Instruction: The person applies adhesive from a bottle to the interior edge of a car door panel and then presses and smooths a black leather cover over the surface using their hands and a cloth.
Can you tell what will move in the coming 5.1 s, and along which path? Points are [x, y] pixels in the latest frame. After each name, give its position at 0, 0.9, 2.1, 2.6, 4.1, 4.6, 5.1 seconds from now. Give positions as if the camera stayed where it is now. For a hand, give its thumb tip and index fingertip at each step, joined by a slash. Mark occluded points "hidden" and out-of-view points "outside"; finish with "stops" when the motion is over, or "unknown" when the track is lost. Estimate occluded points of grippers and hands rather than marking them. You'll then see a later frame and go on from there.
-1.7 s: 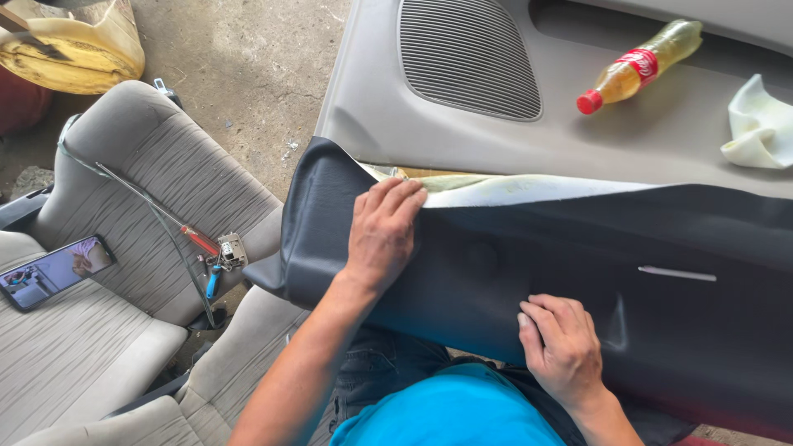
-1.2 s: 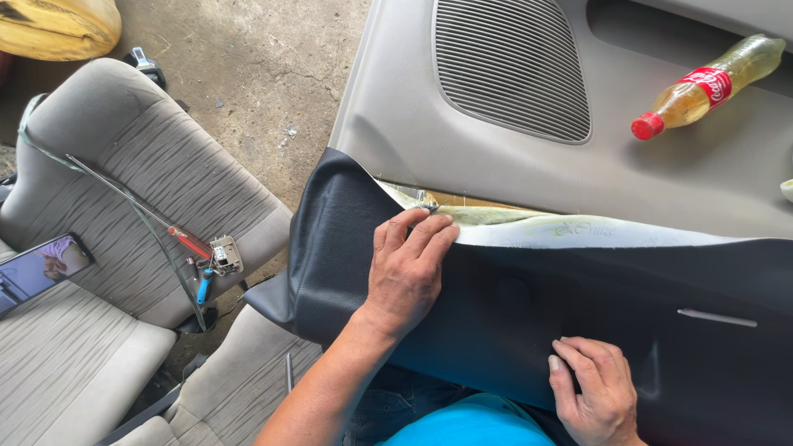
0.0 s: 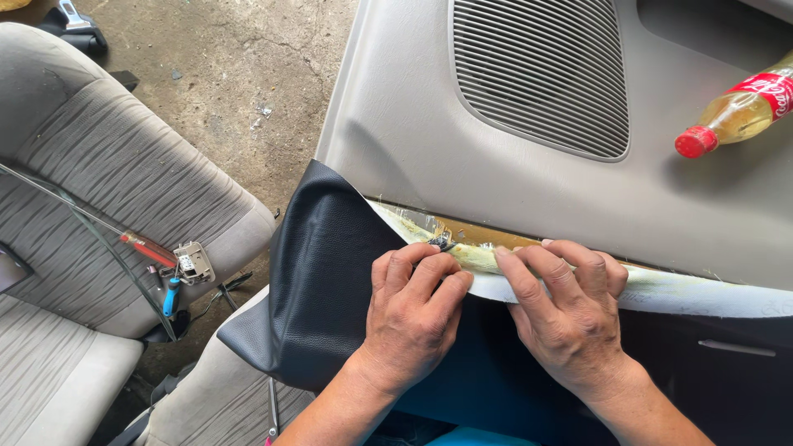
black leather cover: [595, 353] [593, 352] [587, 356] [583, 356] [624, 362] [621, 350] [616, 336]
left hand: [461, 292]/[466, 277] [463, 291]/[465, 278] [461, 293]/[464, 281] [457, 293]/[463, 281] [508, 352]/[490, 289] [526, 332]/[513, 272] [525, 327]/[513, 273]
right hand: [514, 282]/[500, 255] [501, 289]/[478, 241] [511, 296]/[489, 246] [493, 306]/[478, 246] [526, 203]/[544, 200] [518, 242]/[533, 196] [518, 209]/[536, 201]

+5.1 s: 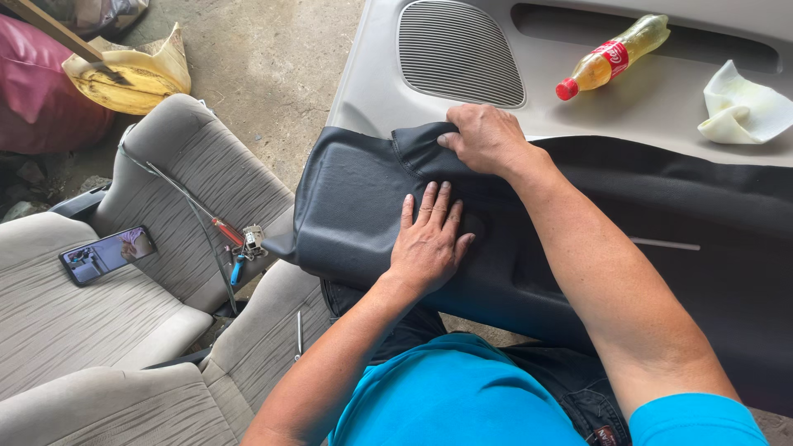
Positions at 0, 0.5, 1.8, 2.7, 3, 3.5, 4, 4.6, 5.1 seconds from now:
black leather cover: [539, 233] [536, 232] [535, 238] [533, 231] [533, 233] [534, 234] [532, 233] [533, 236] [522, 235]
left hand: [470, 235]/[458, 199] [468, 234]/[458, 198] [468, 241]/[459, 199] [464, 237]/[453, 198] [456, 225]/[428, 179] [448, 214]/[419, 169] [444, 217]/[423, 169] [399, 150]/[388, 142] [397, 148]/[390, 142]
right hand: [440, 140]/[456, 138] [428, 152]/[436, 135] [425, 168]/[434, 139] [411, 163]/[414, 142] [409, 165]/[419, 144] [408, 164]/[427, 141] [403, 160]/[427, 138] [396, 146]/[428, 139] [410, 139]/[427, 146]

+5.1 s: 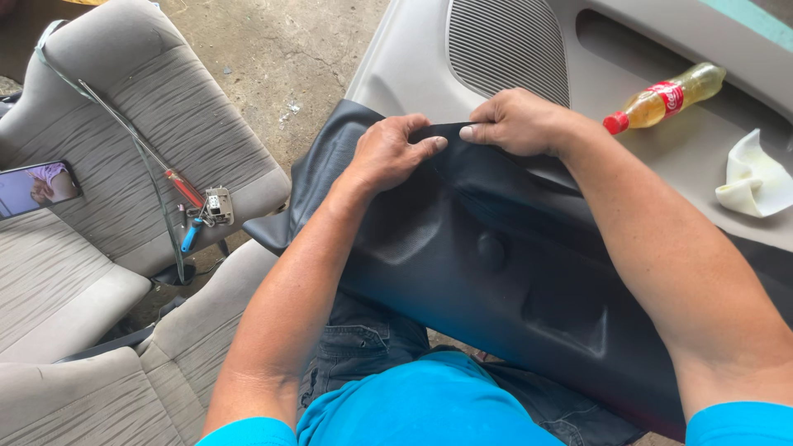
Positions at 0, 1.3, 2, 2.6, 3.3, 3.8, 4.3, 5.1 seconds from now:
black leather cover: [567, 266] [567, 264] [575, 266] [576, 266] [574, 267] [584, 271] [598, 275] [595, 278]
left hand: [446, 142]/[432, 130] [439, 145]/[432, 130] [447, 143]/[432, 135] [493, 226]/[486, 178] [490, 212]/[465, 151] [497, 210]/[474, 149] [501, 222]/[487, 163] [471, 212]/[474, 162]
right hand: [461, 135]/[474, 145] [458, 142]/[489, 130] [463, 135]/[492, 127] [463, 131]/[498, 128] [467, 131]/[500, 132] stops

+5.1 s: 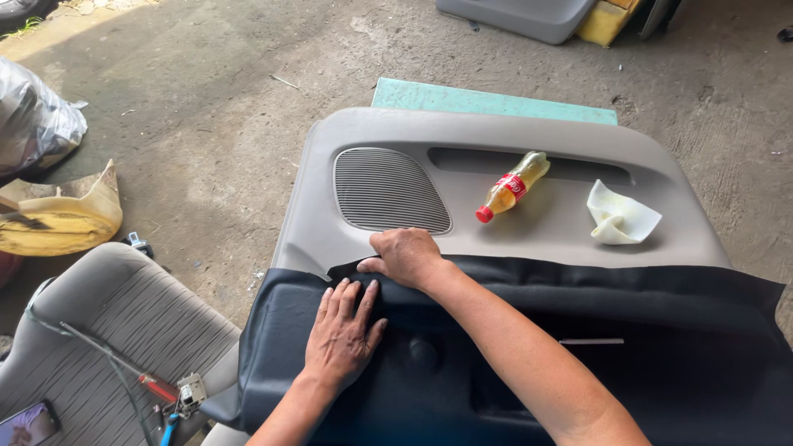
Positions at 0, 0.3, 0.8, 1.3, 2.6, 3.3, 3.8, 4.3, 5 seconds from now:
black leather cover: [508, 347] [504, 349] [480, 341] [475, 348] [493, 356] [502, 352] [492, 342] [479, 343] [479, 338]
left hand: [385, 324]/[371, 284] [380, 324]/[367, 284] [364, 309]/[364, 279] [343, 305]/[367, 278] [355, 287]/[364, 288] [348, 290]/[364, 283] [347, 279]/[371, 279] [356, 277]/[355, 283] [331, 277]/[355, 276]
right hand: [357, 267]/[384, 255] [355, 267]/[382, 259] [351, 263]/[380, 250] [378, 309]/[363, 297] [464, 444]/[456, 438] [466, 441]/[461, 434] [376, 313]/[373, 292] [358, 314]/[366, 276] [379, 295]/[390, 272]

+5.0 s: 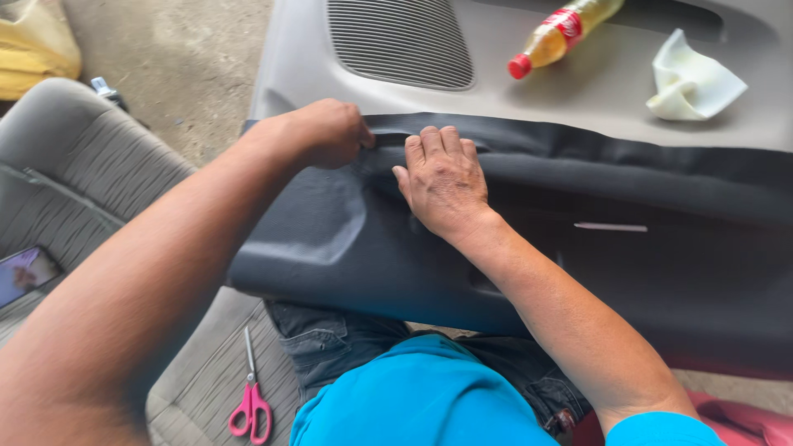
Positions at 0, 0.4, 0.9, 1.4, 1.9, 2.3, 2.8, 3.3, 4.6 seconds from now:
left hand: [340, 145]/[368, 147] [343, 146]/[371, 148] [358, 144]/[356, 150] [359, 132]/[365, 128] [348, 145]/[340, 135] [344, 139]/[331, 127] [345, 151]/[337, 138] [346, 147]/[335, 136] [279, 145]/[238, 125]
right hand: [397, 170]/[412, 142] [427, 183]/[446, 150] [375, 185]/[377, 156] [364, 201]/[365, 158] [364, 199]/[362, 159] [363, 198]/[363, 155] [359, 198]/[359, 158] [357, 198]/[353, 156] [361, 186]/[355, 150]

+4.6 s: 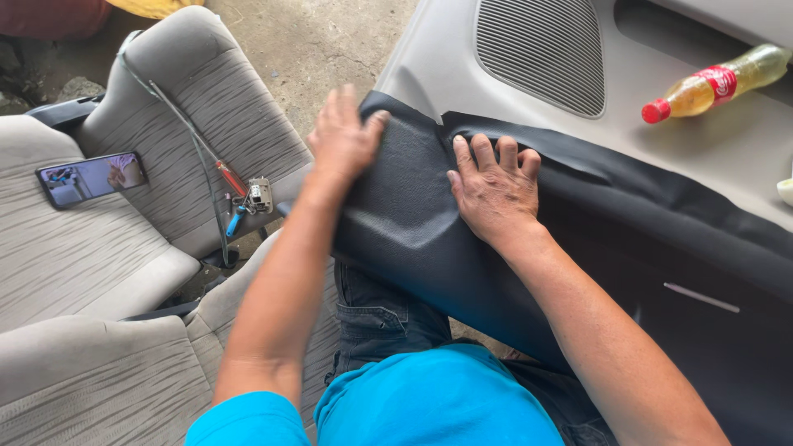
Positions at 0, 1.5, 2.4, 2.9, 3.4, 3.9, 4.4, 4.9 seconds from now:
black leather cover: [585, 258] [574, 254] [572, 249] [569, 250] [565, 250] [582, 264] [571, 256] [583, 255]
left hand: [382, 115]/[347, 85] [449, 126]/[435, 118] [438, 170]/[436, 129] [417, 162]/[437, 135] [430, 170]/[439, 134] [445, 177]/[443, 133] [457, 178]/[431, 124] [494, 207]/[467, 148]
right hand: [453, 177]/[458, 141] [446, 180]/[450, 145] [459, 165]/[451, 139] [462, 163]/[453, 138] [462, 149]/[451, 137] [476, 120]/[484, 109] [570, 260]/[582, 256] [533, 306]/[542, 296]

